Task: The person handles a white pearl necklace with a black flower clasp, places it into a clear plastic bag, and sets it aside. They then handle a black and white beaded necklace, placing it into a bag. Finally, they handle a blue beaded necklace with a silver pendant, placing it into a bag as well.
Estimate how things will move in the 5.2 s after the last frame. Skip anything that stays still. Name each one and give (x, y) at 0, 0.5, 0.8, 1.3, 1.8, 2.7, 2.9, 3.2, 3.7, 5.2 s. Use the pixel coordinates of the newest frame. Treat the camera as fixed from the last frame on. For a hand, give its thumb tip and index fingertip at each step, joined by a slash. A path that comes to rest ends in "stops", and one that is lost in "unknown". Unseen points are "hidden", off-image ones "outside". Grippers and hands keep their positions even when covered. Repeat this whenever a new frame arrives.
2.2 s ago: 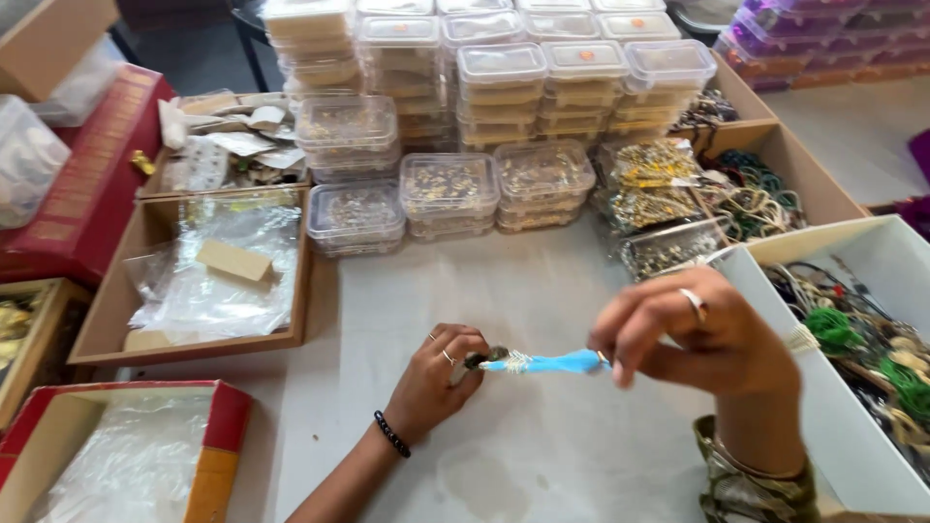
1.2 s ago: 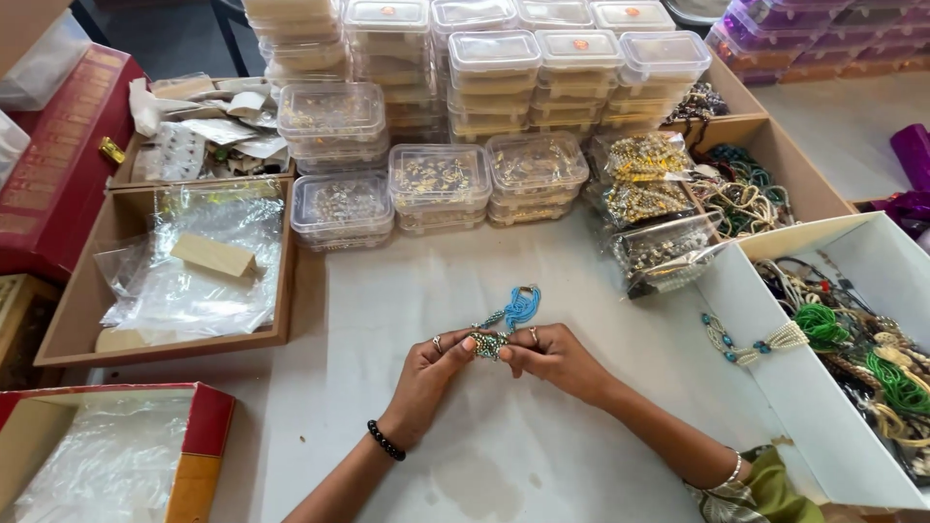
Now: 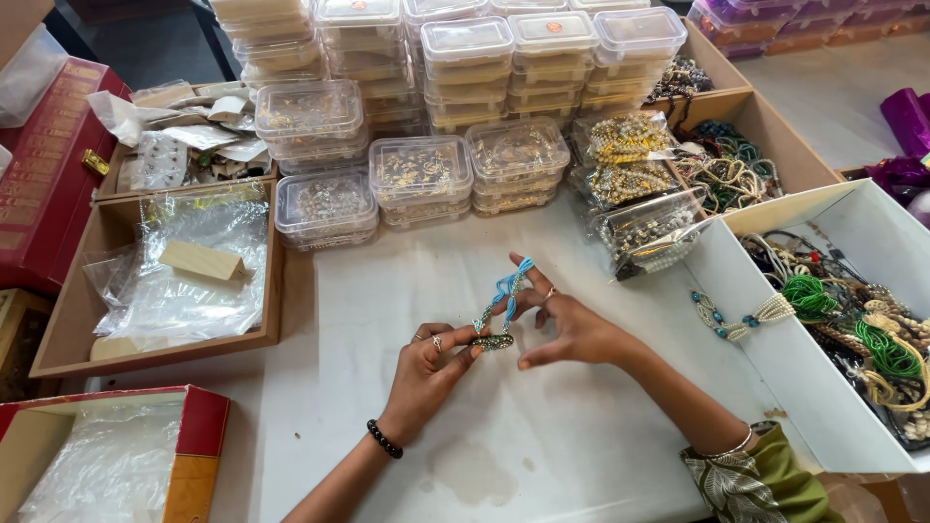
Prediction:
blue beaded necklace with silver pendant: (501, 305) (509, 313) (511, 321) (507, 339) (508, 324) (486, 279) (467, 275) (493, 289) (509, 304) (575, 265)
left hand: (477, 353)/(483, 332) (480, 359)/(473, 327) (480, 373)/(491, 343) (493, 396)/(506, 380) (489, 382)/(499, 361) (466, 368)/(455, 345) (437, 350)/(434, 317) (225, 195)/(200, 190) (187, 236)/(177, 236) (401, 231)/(397, 233)
right hand: (519, 363)/(514, 256) (517, 352)/(552, 235) (523, 360)/(543, 240) (529, 373)/(485, 322) (522, 327)/(514, 254) (517, 226)/(488, 221) (505, 239)/(477, 231) (492, 264)/(488, 262) (555, 251)/(531, 255) (525, 297)/(569, 177)

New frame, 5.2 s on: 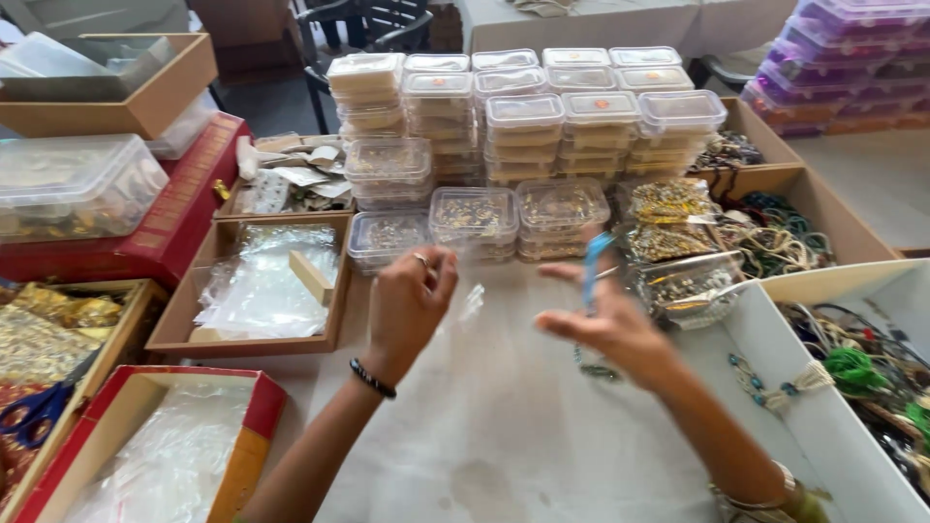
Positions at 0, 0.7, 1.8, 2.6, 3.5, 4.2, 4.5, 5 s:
blue beaded necklace with silver pendant: (593, 298) (561, 336) (549, 305) (614, 329) (588, 349) (561, 338) (549, 372) (542, 371)
small clear plastic bag: (436, 308) (479, 321) (476, 327) (444, 342) stops
left hand: (451, 257)/(447, 259) (482, 363)/(473, 329) (494, 369)/(489, 369) (492, 369)/(487, 364) (485, 369)/(481, 364) (491, 369)/(487, 364) (490, 364)/(486, 361) (490, 357)/(487, 355)
right hand: (547, 320)/(593, 225) (530, 345)/(543, 282) (507, 369)/(551, 271) (634, 298)/(641, 294) (589, 370)/(589, 339) (547, 355)/(539, 332) (524, 366)/(510, 352) (510, 355)/(522, 348)

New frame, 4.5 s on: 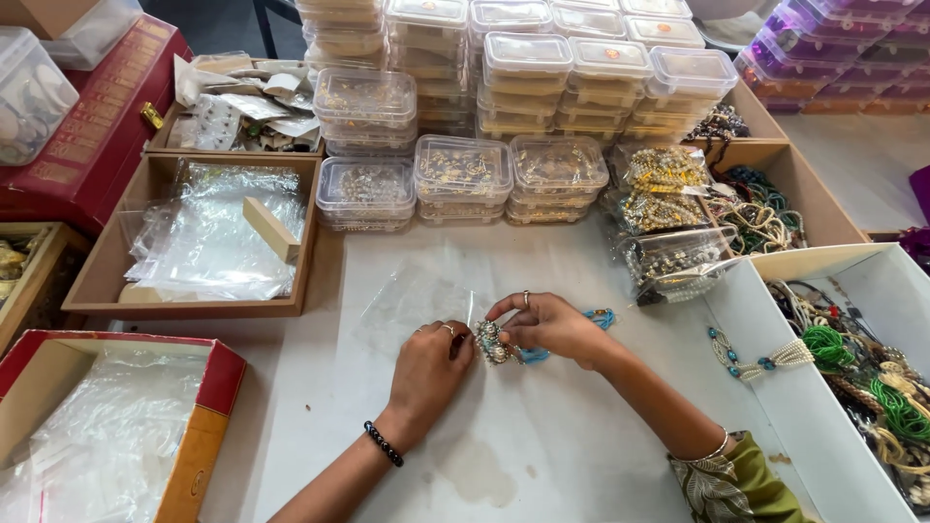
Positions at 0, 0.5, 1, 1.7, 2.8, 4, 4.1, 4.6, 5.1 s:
blue beaded necklace with silver pendant: (532, 349) (522, 346) (502, 334) (453, 308) (454, 305) (451, 307) (446, 308) stops
left hand: (470, 339)/(466, 335) (471, 332)/(467, 328) (457, 362)/(450, 349) (437, 390)/(446, 370) (442, 384)/(443, 366) (447, 391)/(439, 383) (459, 393)/(448, 381) (472, 404)/(454, 353) (464, 395)/(465, 360)
right hand: (506, 341)/(491, 325) (489, 328)/(502, 320) (493, 373)/(486, 345) (444, 358)/(449, 318) (449, 376)/(420, 309) (522, 344)/(524, 318) (518, 340)/(518, 327) (493, 321)/(491, 317) (503, 309)/(501, 302)

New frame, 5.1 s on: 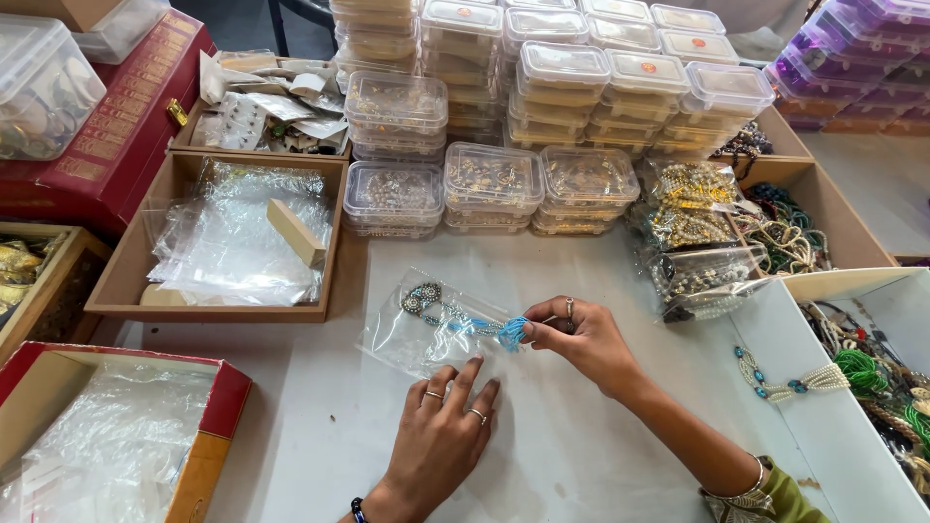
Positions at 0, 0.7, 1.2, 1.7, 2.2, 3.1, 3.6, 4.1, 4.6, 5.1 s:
blue beaded necklace with silver pendant: (465, 320) (461, 325) (447, 322) (426, 325) (411, 316) (404, 312) stops
left hand: (488, 415)/(490, 379) (489, 422)/(469, 356) (487, 425)/(471, 358) (478, 438)/(471, 369) (478, 446)/(476, 376) (462, 424)/(454, 378) (475, 436)/(463, 374) (471, 440)/(460, 370) (477, 451)/(462, 371) (457, 424)/(465, 384)
right hand: (529, 328)/(526, 320) (509, 343)/(498, 340) (485, 410)/(474, 360) (481, 401)/(458, 377) (474, 402)/(437, 355) (459, 408)/(438, 339) (455, 405)/(411, 359) (439, 404)/(395, 363) (439, 393)/(410, 344) (497, 421)/(468, 374)

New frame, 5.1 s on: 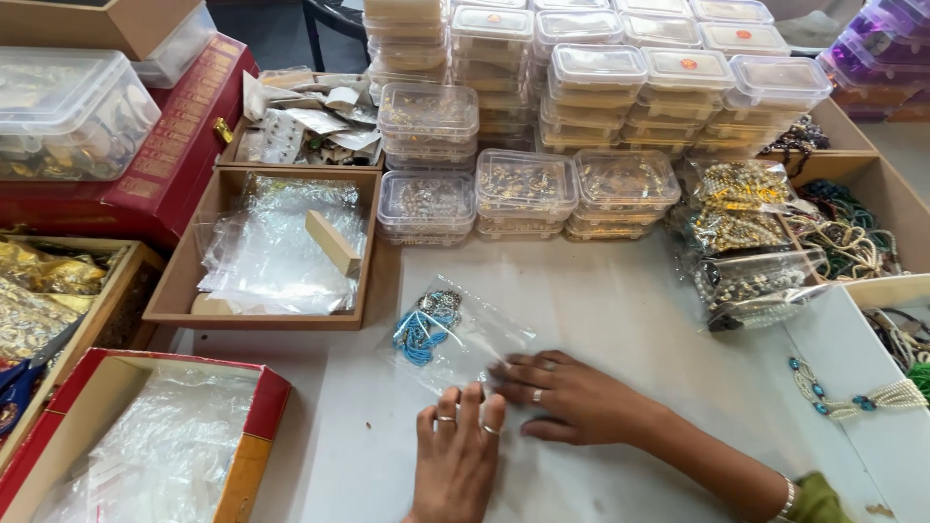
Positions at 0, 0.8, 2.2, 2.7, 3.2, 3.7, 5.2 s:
blue beaded necklace with silver pendant: (427, 324) (481, 362) (551, 349) (548, 360) (548, 355) (540, 377) (551, 388)
small clear plastic bag: (458, 337) (507, 367) (554, 391) (569, 393) (580, 392) (569, 412) (555, 424)
left hand: (485, 434)/(493, 394) (504, 426)/(518, 403) (506, 387)/(487, 370) (536, 418)/(514, 395) (536, 423)/(504, 389) (506, 384)/(533, 401) (513, 406)/(511, 386)
right hand: (526, 432)/(495, 384) (589, 335)/(573, 317) (597, 369)/(604, 388) (578, 336)/(590, 348) (569, 338)/(577, 337) (571, 343)/(565, 346) (604, 407)/(592, 390)

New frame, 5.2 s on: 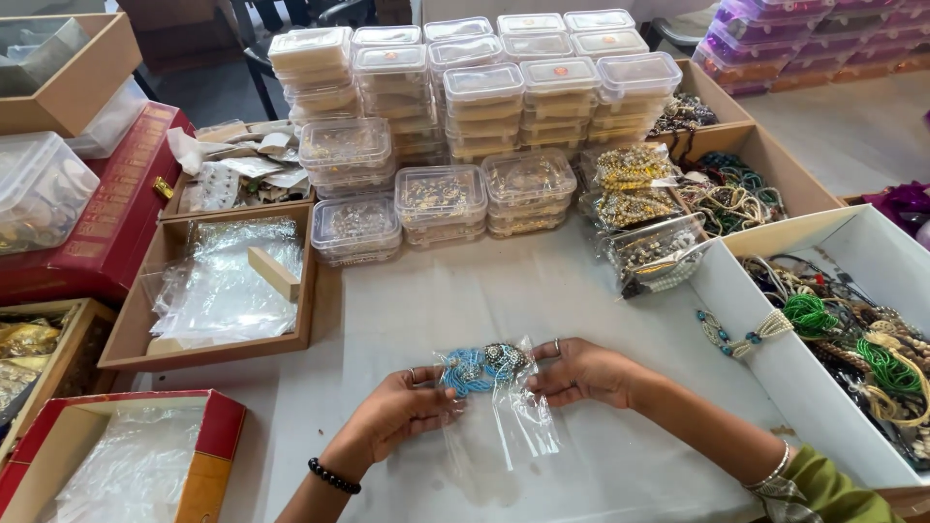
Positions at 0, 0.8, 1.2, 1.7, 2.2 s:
blue beaded necklace with silver pendant: (482, 368) (484, 368) (486, 362) (486, 330) (485, 350)
small clear plastic bag: (494, 400) (493, 396) (491, 383) (489, 335) (486, 353)
left hand: (451, 389)/(453, 374) (451, 405)/(431, 374) (446, 391)/(441, 372) (440, 358)/(436, 351) (445, 399)/(451, 389)
right hand: (533, 375)/(525, 364) (537, 384)/(544, 362) (543, 374)/(535, 359) (540, 328)/(540, 320) (557, 350)/(545, 348)

